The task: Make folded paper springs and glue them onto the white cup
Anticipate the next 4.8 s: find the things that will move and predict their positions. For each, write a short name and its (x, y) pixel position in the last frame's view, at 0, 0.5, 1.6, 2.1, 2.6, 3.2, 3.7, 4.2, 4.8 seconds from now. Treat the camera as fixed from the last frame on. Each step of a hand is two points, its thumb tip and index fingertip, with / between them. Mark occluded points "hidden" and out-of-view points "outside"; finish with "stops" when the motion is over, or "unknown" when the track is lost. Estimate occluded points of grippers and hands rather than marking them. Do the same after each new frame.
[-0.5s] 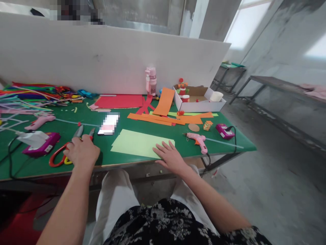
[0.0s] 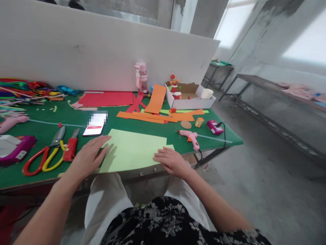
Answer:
wide light green paper sheet: (137, 142) (135, 141) (147, 117) stops
light green paper strip: (133, 160) (137, 180) (150, 160) (136, 155) (135, 150) (133, 149) (135, 152) (138, 151) (138, 151)
left hand: (109, 146)/(114, 137) (129, 149)/(132, 151) (146, 151)/(148, 140) (103, 167)/(116, 162) (105, 159)/(106, 161) (107, 152)/(95, 164) (108, 157)/(97, 168) (106, 154)/(101, 165) (106, 153)/(103, 162)
right hand: (160, 163)/(151, 160) (164, 170)/(156, 170) (166, 146)/(158, 139) (160, 155)/(153, 155) (164, 144)/(162, 148) (163, 143)/(164, 145) (165, 144)/(168, 148) (165, 142)/(167, 146) (165, 142)/(167, 145)

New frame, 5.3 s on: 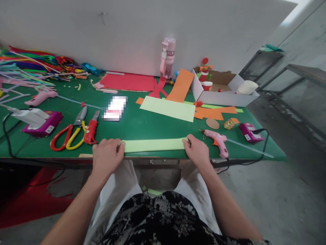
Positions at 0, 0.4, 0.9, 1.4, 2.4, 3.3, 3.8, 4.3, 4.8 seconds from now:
left hand: (123, 142)/(120, 150) (123, 142)/(120, 148) (123, 142)/(121, 135) (123, 141)/(119, 135) (122, 141)/(120, 137) (149, 164)/(142, 143) (130, 161)/(127, 144) (130, 161)/(130, 143) (131, 161)/(132, 143)
right hand: (185, 140)/(186, 144) (184, 141)/(186, 143) (195, 139)/(198, 127) (115, 175)/(128, 146) (162, 166)/(165, 144) (167, 163)/(164, 146) (173, 158)/(174, 142) (134, 167)/(144, 144) (180, 161)/(185, 144)

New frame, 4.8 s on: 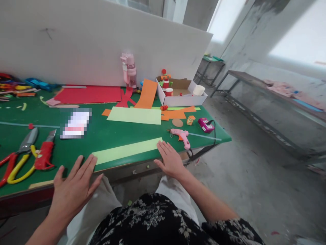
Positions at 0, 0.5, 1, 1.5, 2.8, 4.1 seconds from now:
red utility knife: (46, 152) (46, 152) (46, 152) (19, 151) (60, 169) (68, 168)
left hand: (99, 173)/(96, 154) (123, 161)/(122, 146) (66, 161)/(67, 157) (16, 162)/(19, 150) (41, 178)/(59, 165) (46, 180)/(64, 165)
right hand: (152, 160)/(155, 144) (124, 166)/(126, 145) (121, 160)/(123, 144) (106, 157)/(111, 136) (109, 152)/(100, 149) (109, 152)/(101, 148)

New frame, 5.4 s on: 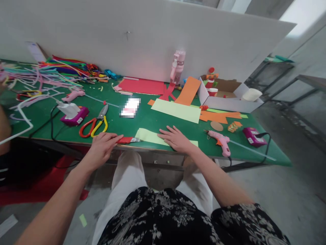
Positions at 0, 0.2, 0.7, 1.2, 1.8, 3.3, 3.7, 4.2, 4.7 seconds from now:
red utility knife: (125, 140) (125, 142) (121, 140) (130, 140) (133, 141) (136, 139) (138, 141) (140, 143) (147, 144)
light green paper strip: (167, 140) (166, 139) (166, 139) (166, 139) hidden (156, 138) stops
left hand: (113, 143)/(123, 137) (115, 143)/(125, 137) (108, 143)/(118, 136) (120, 144)/(128, 136) (124, 144)/(132, 137) (126, 141)/(135, 136) (128, 143)/(136, 138) (132, 144)/(141, 139) (138, 145)/(146, 140)

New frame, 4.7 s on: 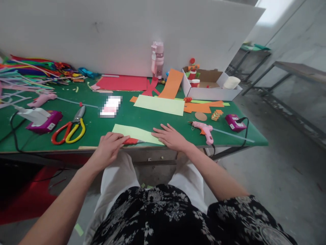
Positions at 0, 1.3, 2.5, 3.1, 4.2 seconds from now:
red utility knife: (130, 142) (131, 139) (139, 144) (147, 144) (77, 137)
left hand: (120, 144)/(130, 137) (119, 141)/(129, 137) (130, 145)/(139, 140) (136, 145)/(145, 140) (74, 143)/(73, 126)
right hand: (158, 139)/(151, 133) (161, 138)/(153, 133) (160, 138)/(153, 134) (160, 138)/(153, 133) (163, 134)/(156, 127)

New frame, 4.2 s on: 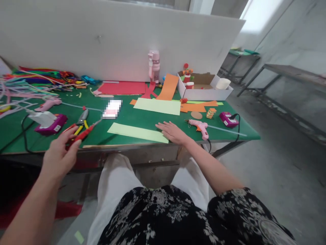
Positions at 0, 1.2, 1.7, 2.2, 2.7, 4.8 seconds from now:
red utility knife: (84, 134) (87, 125) hidden hidden hidden hidden
wide light green paper sheet: (157, 106) (157, 106) (160, 105) (166, 89) hidden (167, 88)
light green paper strip: hidden (142, 127) (142, 127) (142, 127) (142, 127) (166, 93)
left hand: (81, 139)/(80, 125) (148, 112)/(153, 110) (155, 111)/(155, 112) (152, 86)/(151, 87) unknown
right hand: (162, 132)/(155, 125) (152, 124)/(154, 122) (144, 130)/(147, 130) (143, 132)/(147, 132) (148, 137)/(150, 135) (149, 140)/(150, 134)

